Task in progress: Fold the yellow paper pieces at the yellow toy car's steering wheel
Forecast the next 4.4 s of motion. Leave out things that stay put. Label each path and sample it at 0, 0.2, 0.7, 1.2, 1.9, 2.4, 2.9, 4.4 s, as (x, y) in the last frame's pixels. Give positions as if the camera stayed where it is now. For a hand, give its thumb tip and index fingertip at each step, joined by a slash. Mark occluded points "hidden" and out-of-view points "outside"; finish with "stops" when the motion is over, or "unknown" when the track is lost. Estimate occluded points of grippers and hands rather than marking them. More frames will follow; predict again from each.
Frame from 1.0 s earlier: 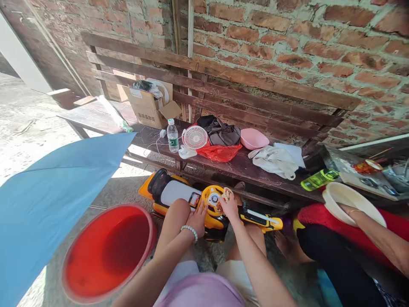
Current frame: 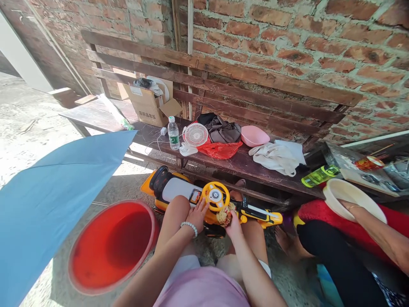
yellow patterned cloth: (225, 215) (223, 217) hidden hidden (221, 221) (224, 223) (212, 225) (230, 198)
right hand: (225, 209)/(221, 207) (218, 218)/(221, 211) (200, 219)/(196, 210) unknown

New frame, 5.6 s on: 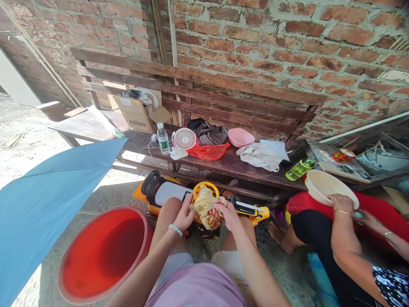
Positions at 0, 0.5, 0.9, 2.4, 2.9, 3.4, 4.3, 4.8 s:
yellow patterned cloth: (208, 210) (213, 229) (212, 237) (217, 220) (223, 231) (219, 215) (212, 206) (204, 210)
left hand: (194, 212)/(193, 193) (204, 218)/(204, 203) (200, 220)/(198, 219) (199, 198)/(193, 184) (217, 218)/(226, 221) (197, 195)/(197, 197) (181, 183)/(181, 186) (175, 177)/(172, 180)
right hand: (213, 205)/(211, 202) (219, 211)/(209, 214) (215, 226)/(211, 223) (231, 217)/(225, 202) (235, 216)/(233, 207) (242, 207)/(240, 202) (245, 197)/(253, 180) (239, 213)/(238, 206)

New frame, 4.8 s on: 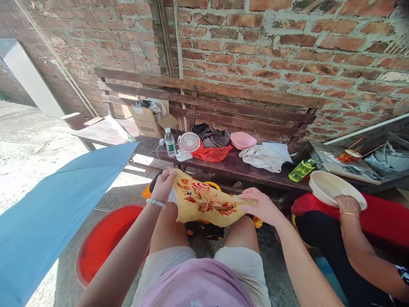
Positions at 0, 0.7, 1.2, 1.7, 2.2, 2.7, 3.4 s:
yellow patterned cloth: (206, 202) (177, 195) (172, 202) (166, 209) (176, 201) (192, 195) (202, 184)
left hand: (180, 171)/(178, 175) (165, 156)/(165, 160) (158, 163)/(163, 169) (121, 175)/(120, 181) (175, 169)/(173, 172) (177, 164)/(176, 163) unknown
right hand: (238, 206)/(238, 200) (176, 250)/(172, 245) unknown

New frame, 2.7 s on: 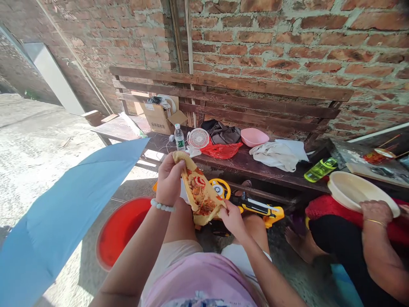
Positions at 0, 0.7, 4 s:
yellow patterned cloth: (201, 191) (211, 181) (217, 191)
right hand: (221, 206)/(215, 202) (247, 159)/(244, 161) (230, 193)/(230, 195)

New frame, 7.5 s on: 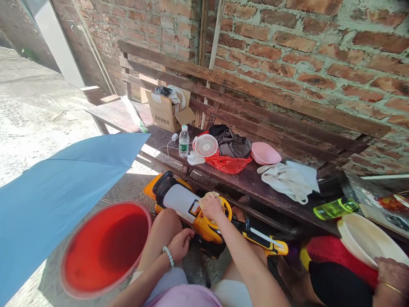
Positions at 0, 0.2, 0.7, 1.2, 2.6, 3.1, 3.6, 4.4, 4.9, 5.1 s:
yellow patterned cloth: (210, 199) (214, 197) (226, 218) (216, 190) (216, 233) (219, 205) (223, 215) (225, 221) (198, 221) (204, 207)
right hand: (203, 208)/(203, 203) (213, 200)/(213, 196) (221, 227)/(227, 218) (213, 203)/(209, 193) (213, 230)/(213, 222) (214, 216)/(210, 205) (225, 229)/(218, 220) (220, 235)/(219, 222) (199, 233)/(195, 220) (204, 221)/(198, 216)

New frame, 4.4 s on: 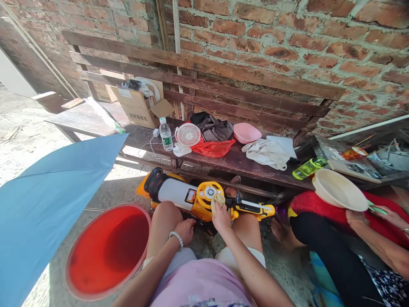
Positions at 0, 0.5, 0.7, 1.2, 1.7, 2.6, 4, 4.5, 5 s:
yellow patterned cloth: (219, 201) (193, 207) (197, 193) (210, 207) (219, 190) (236, 187) (265, 208) (262, 214) (247, 212)
right hand: (216, 214)/(214, 203) (196, 216)/(191, 206) (199, 205)/(193, 203) (212, 221)/(207, 218) (219, 200)/(215, 190) (240, 201)/(236, 186) (259, 217)/(260, 204) (261, 219)/(263, 208) (248, 221)/(242, 207)

